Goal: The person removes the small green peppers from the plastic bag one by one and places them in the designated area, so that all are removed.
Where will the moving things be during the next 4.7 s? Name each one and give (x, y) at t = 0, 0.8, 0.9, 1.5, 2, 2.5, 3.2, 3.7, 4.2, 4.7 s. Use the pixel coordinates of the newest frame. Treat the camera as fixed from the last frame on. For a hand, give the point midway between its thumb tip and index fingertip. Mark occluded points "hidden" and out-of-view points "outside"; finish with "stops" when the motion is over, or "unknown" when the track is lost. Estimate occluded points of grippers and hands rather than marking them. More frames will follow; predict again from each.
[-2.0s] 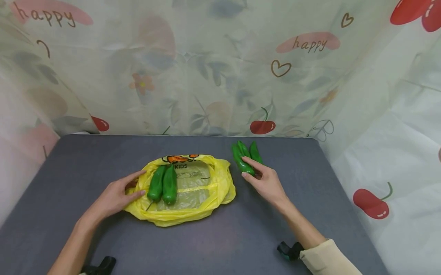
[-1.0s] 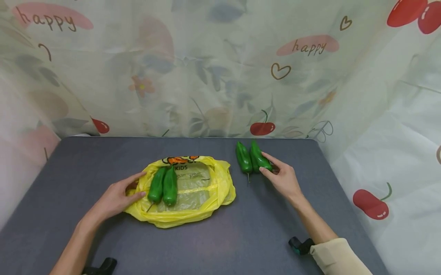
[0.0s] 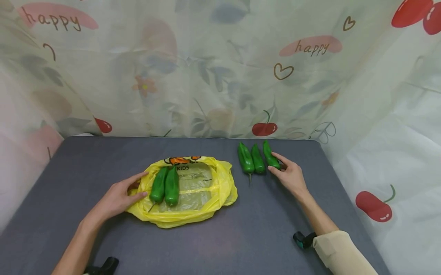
right hand: (268, 159) (267, 160) (266, 160) (268, 159) (270, 159) (263, 159) (251, 163) (239, 166) (229, 170) (216, 173)

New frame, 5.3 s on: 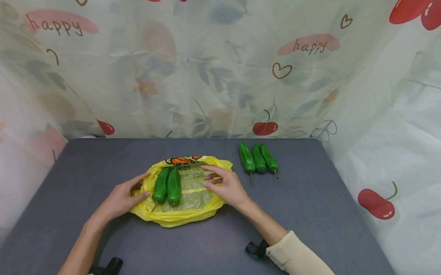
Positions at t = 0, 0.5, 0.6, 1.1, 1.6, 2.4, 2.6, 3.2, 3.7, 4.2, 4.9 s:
green pepper: (174, 187) (174, 187) (174, 187) (174, 187) (174, 187) (174, 185) (175, 185) (177, 183) (177, 183) (180, 181) (184, 177)
right hand: (202, 174) (191, 179) (189, 180) (180, 184) (175, 186) (173, 187) (174, 186) (177, 185) (178, 184) (182, 183) (187, 180)

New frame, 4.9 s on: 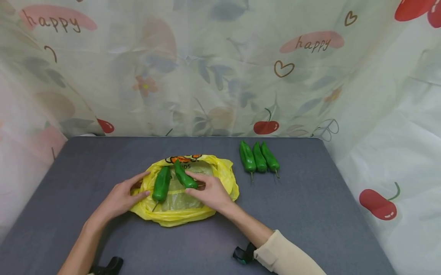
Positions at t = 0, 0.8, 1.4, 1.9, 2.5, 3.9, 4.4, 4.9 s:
green pepper: (184, 176) (198, 169) (213, 164) (226, 161) (243, 158) (279, 152) stops
right hand: (188, 179) (201, 171) (217, 167) (228, 165) (245, 160) (277, 155) stops

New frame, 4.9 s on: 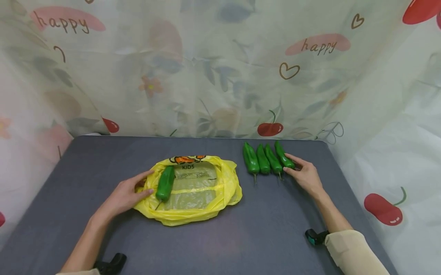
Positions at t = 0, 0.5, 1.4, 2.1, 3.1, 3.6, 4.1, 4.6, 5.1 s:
right hand: (282, 160) (280, 162) (278, 162) (280, 159) (241, 165) (219, 168) (197, 172) (183, 175) (169, 179)

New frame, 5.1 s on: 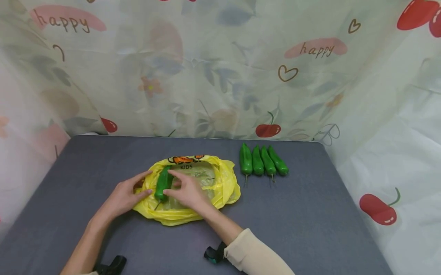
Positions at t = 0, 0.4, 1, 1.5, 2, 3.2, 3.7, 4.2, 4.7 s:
green pepper: (163, 184) (163, 183) (163, 183) (164, 180) (167, 179) (180, 179) (196, 172) (214, 167) (235, 166)
right hand: (167, 179) (164, 180) (161, 182) (163, 181) (168, 181) (184, 182) (199, 175) (217, 171) (238, 169)

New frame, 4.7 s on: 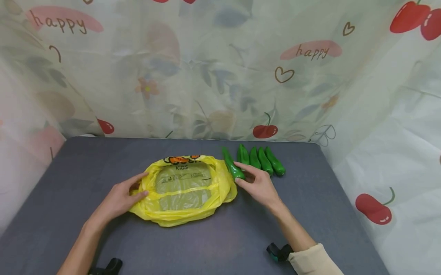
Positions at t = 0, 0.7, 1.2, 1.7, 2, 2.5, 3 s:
green pepper: (232, 167) (265, 159) (280, 156) (284, 158) (285, 159) (280, 167) (280, 167)
right hand: (235, 170) (266, 162) (280, 159) (283, 160) (284, 161) (279, 169) (280, 168)

